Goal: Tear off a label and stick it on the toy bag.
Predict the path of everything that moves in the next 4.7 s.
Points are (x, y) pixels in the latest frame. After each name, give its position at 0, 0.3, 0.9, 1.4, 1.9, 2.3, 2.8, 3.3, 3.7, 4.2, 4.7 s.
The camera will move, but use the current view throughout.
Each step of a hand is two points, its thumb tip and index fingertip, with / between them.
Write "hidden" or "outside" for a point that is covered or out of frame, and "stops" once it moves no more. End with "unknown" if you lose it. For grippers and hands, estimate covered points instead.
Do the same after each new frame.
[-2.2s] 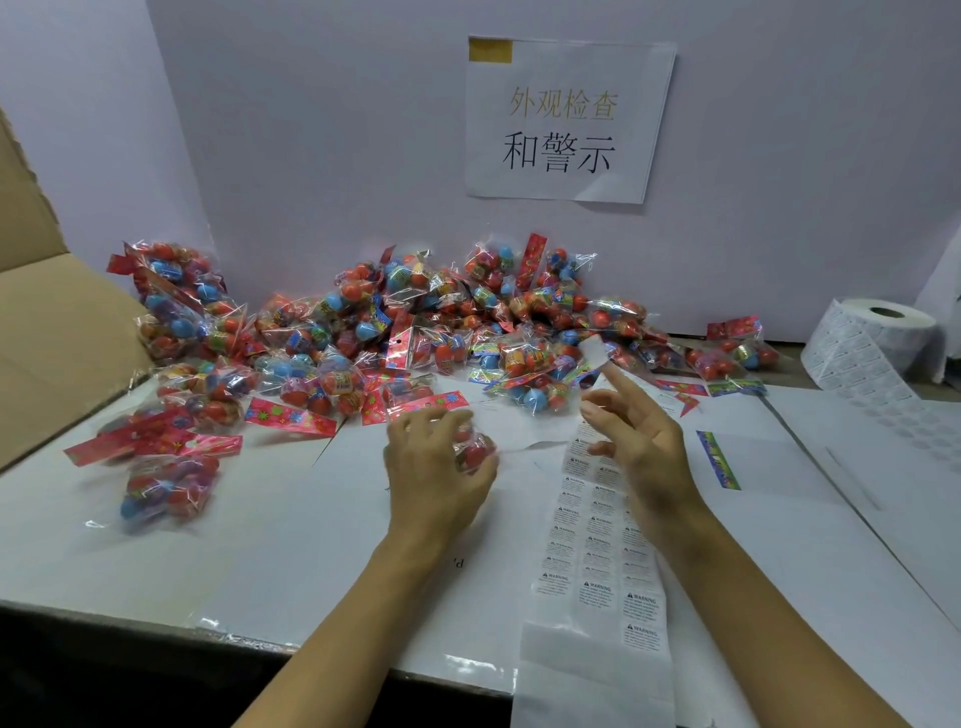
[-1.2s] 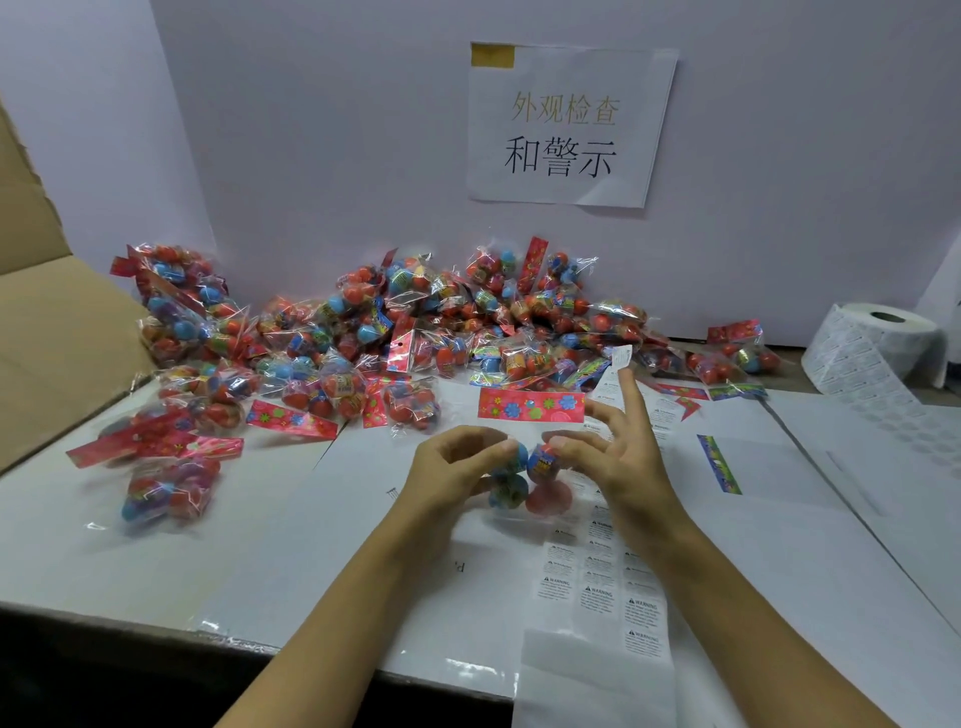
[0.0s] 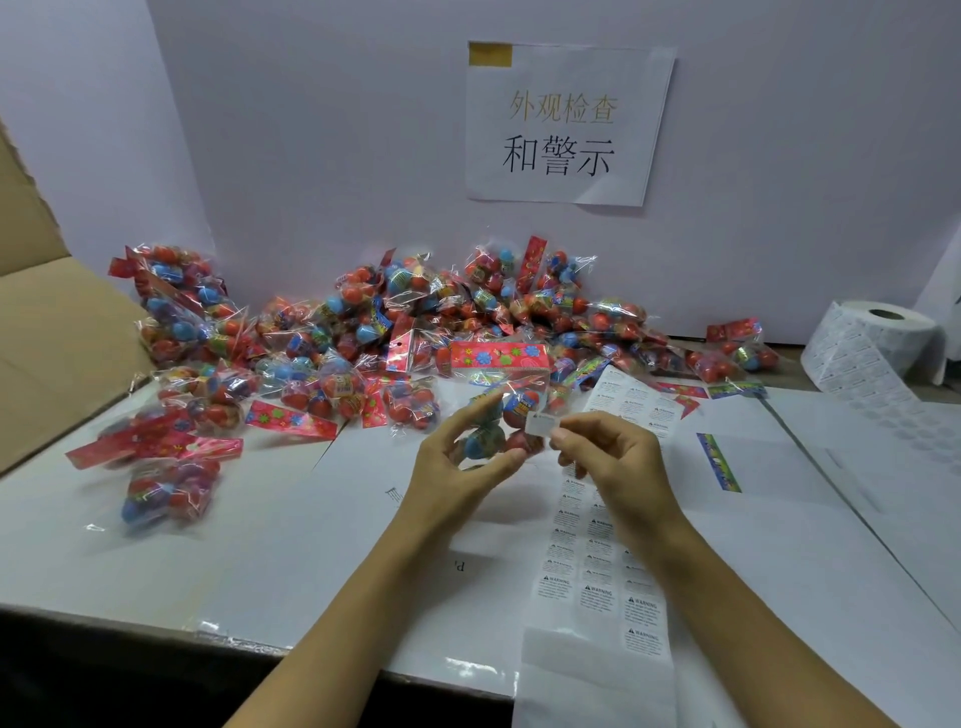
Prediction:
toy bag with red header: (502, 413) (501, 410) (504, 408) (496, 404) (498, 404) (500, 405) (491, 402) (494, 404) (515, 408) (587, 478) hidden
small white warning label: (541, 425) (530, 440) (529, 440) (524, 436) (526, 440) (528, 441) (520, 431) (523, 437) (534, 452) (637, 505) hidden
left hand: (528, 446)/(509, 386) (527, 449)/(508, 383) (527, 442)/(508, 379) (518, 438)/(504, 379) (512, 432)/(500, 384) (514, 433)/(503, 386) (519, 436)/(494, 379) (510, 434)/(499, 380) (520, 439)/(514, 388) (543, 450)/(542, 468) (587, 519)/(595, 506)
right hand: (555, 431)/(555, 423) (545, 442)/(542, 438) (545, 444)/(541, 438) (556, 418)/(560, 409) (552, 431)/(556, 437) (547, 428)/(544, 434) (527, 442)/(538, 422) (549, 428)/(542, 418) (551, 419)/(546, 413) (619, 481)/(609, 477) outside

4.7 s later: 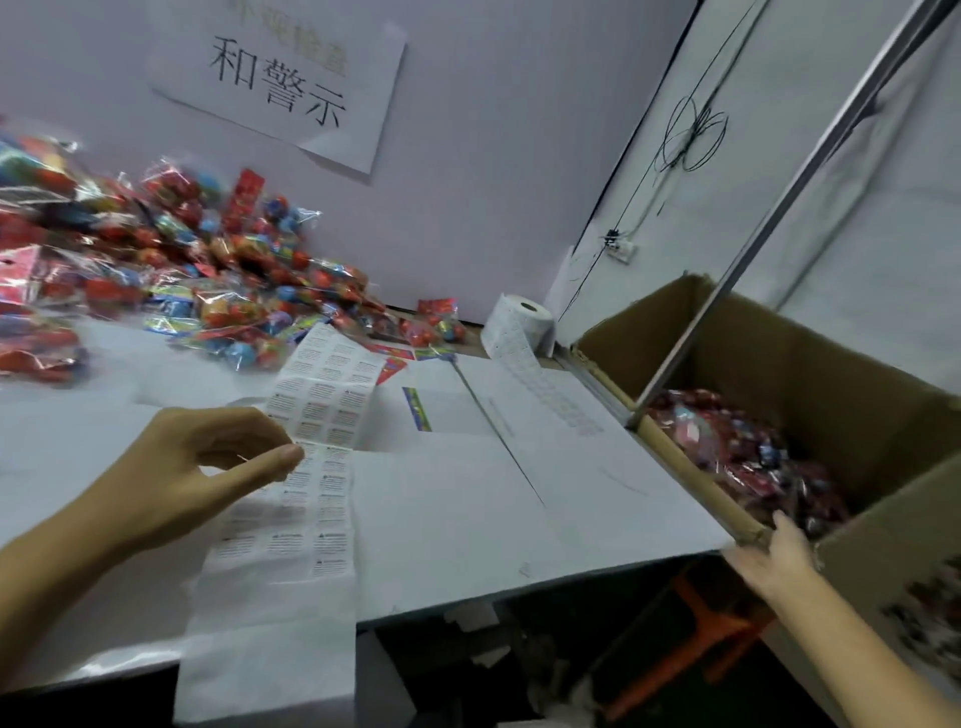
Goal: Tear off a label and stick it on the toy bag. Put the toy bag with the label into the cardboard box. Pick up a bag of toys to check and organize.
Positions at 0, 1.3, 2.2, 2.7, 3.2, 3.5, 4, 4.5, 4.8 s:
toy bag with blue-green header: (41, 351) (31, 345) (228, 386) (201, 412) (218, 405) (218, 400) (225, 392) (217, 392) (194, 374)
long strip of warning labels: (290, 510) (262, 487) (290, 472) stops
left hand: (292, 450)/(303, 442) (69, 395)/(61, 342) (199, 354)/(172, 340) (191, 376)/(194, 388) (196, 346)/(204, 371) (171, 342)/(196, 357) (204, 373)/(215, 383) (194, 367)/(214, 379) (166, 357)/(182, 362)
right hand: (741, 507)/(721, 517) (201, 401)/(219, 408) (227, 376)/(231, 363) (209, 368)/(205, 402) (219, 369)/(215, 388) (237, 341)/(215, 365) (248, 337)/(220, 364) (232, 357)/(227, 369) (243, 355)/(258, 350)

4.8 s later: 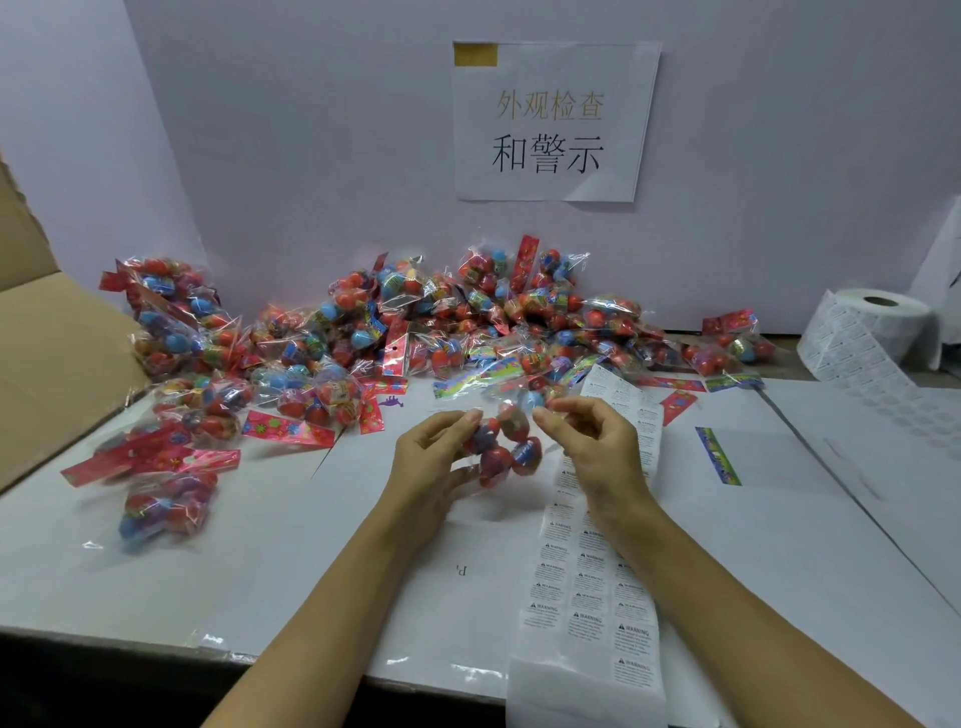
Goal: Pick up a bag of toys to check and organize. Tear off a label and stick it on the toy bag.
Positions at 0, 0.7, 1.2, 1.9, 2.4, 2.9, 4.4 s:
toy bag with blue-green header: (500, 431) (501, 423) (504, 445) (503, 396) (502, 405) (481, 445) (450, 419)
long strip of warning labels: (590, 549) (590, 549) (590, 549) (590, 549) (590, 549) (602, 546) (564, 496)
left hand: (481, 417)/(491, 420) (486, 411)/(494, 418) (493, 432)/(494, 433) (491, 423)/(486, 405) (485, 421)/(469, 405) (505, 442)/(471, 424) (518, 463)/(492, 429)
right hand: (534, 411)/(546, 404) (508, 432)/(504, 419) (512, 420)/(501, 421) (527, 419)/(519, 410) (524, 417)/(517, 420) (576, 393)/(571, 417) (576, 397)/(606, 358)

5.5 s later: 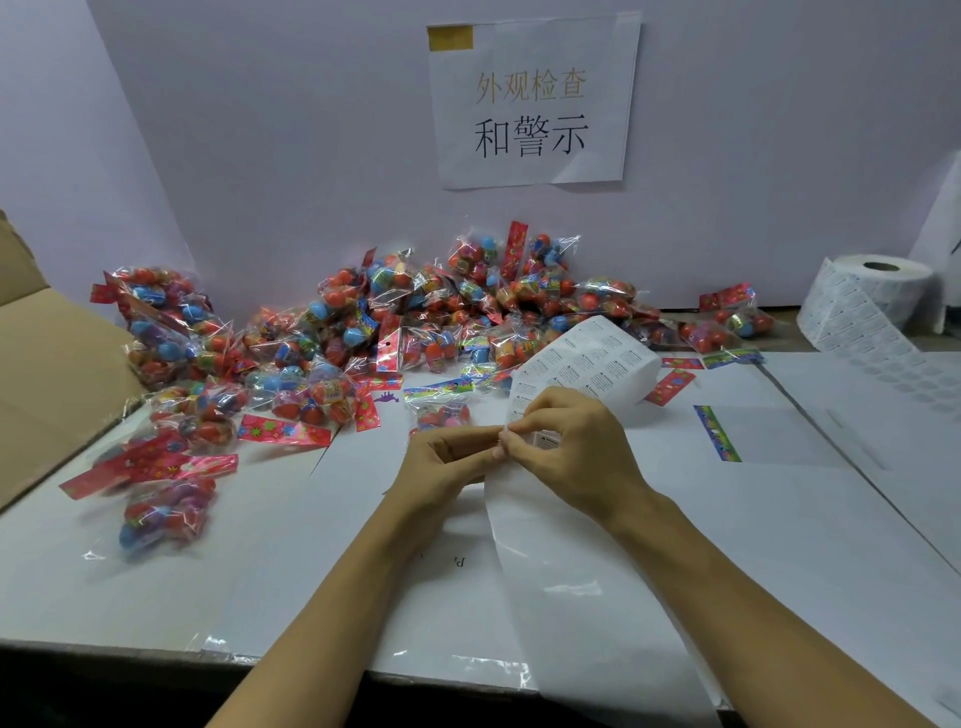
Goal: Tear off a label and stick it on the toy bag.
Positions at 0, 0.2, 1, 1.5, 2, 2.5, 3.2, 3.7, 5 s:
toy bag with blue-green header: (441, 411) (441, 411) (441, 411) (441, 411) (441, 411) (441, 411) (448, 392) (494, 433) (468, 401)
small white warning label: hidden hidden (495, 424) (489, 423) (486, 423) (508, 368) (524, 397) hidden (522, 398)
long strip of warning labels: (556, 503) (556, 505) (562, 515) (566, 530) stops
left hand: (509, 444)/(515, 420) (511, 447)/(515, 425) (492, 419)/(510, 438) (475, 417)/(499, 438) (475, 407)/(504, 437) (443, 425)/(425, 410) (464, 416)/(427, 384) (496, 426)/(490, 408) (507, 435)/(481, 375)
right hand: (505, 432)/(510, 429) (512, 428)/(517, 434) (509, 424)/(510, 424) (517, 436)/(497, 428) (522, 436)/(488, 426) (523, 430)/(512, 361) (522, 409)/(522, 378) (518, 391)/(525, 399) (531, 395)/(550, 362)

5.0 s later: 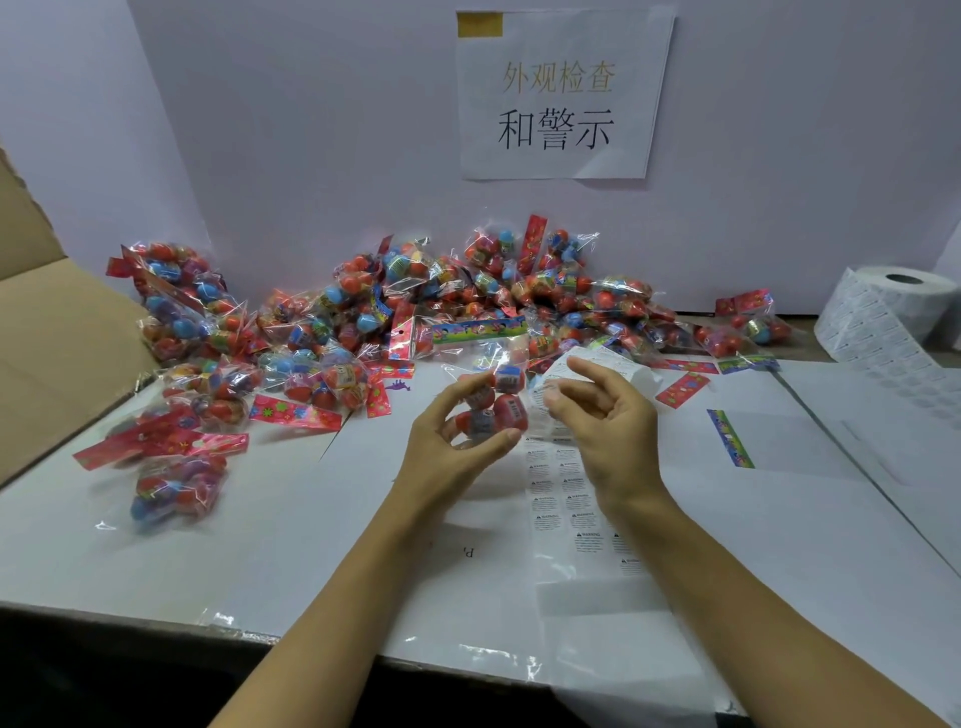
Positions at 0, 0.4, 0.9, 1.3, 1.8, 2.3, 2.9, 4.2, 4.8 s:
toy bag with blue-green header: (488, 392) (482, 387) (478, 384) (470, 383) (471, 387) (468, 385) (458, 386) (459, 381) (478, 389)
small white warning label: (539, 392) (522, 408) (513, 409) (520, 403) (520, 400) (523, 397) (515, 403) (502, 402) (520, 413)
left hand: (522, 429)/(500, 367) (521, 417)/(496, 361) (508, 417)/(487, 367) (494, 416)/(474, 366) (507, 408)/(481, 368) (508, 401)/(487, 367) (475, 390)/(470, 365) (495, 401)/(473, 361) (510, 409)/(495, 373)
right hand: (548, 390)/(570, 357) (524, 401)/(569, 345) (515, 409)/(567, 352) (520, 411)/(556, 362) (533, 400)/(576, 353) (536, 395)/(581, 350) (528, 403)/(584, 347) (525, 399)/(539, 382) (563, 390)/(580, 369)

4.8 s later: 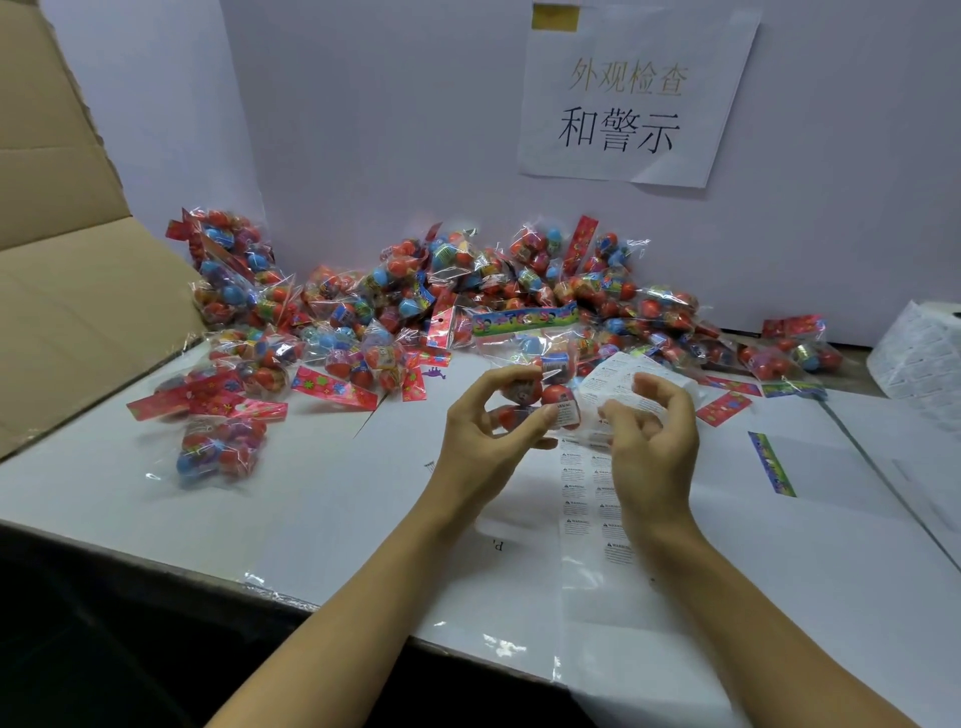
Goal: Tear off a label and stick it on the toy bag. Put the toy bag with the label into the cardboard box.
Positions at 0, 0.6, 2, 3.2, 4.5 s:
toy bag with blue-green header: (532, 383) (527, 378) (554, 405) (606, 419) hidden
small white warning label: (565, 413) (550, 400) (575, 445) hidden hidden
left hand: (554, 407)/(544, 370) (552, 411)/(535, 358) (543, 412)/(485, 324) (530, 379)/(542, 397) (598, 482)/(600, 482)
right hand: (608, 394)/(629, 375) (564, 398)/(600, 366) (583, 381)/(580, 379) (600, 408)/(578, 402) outside

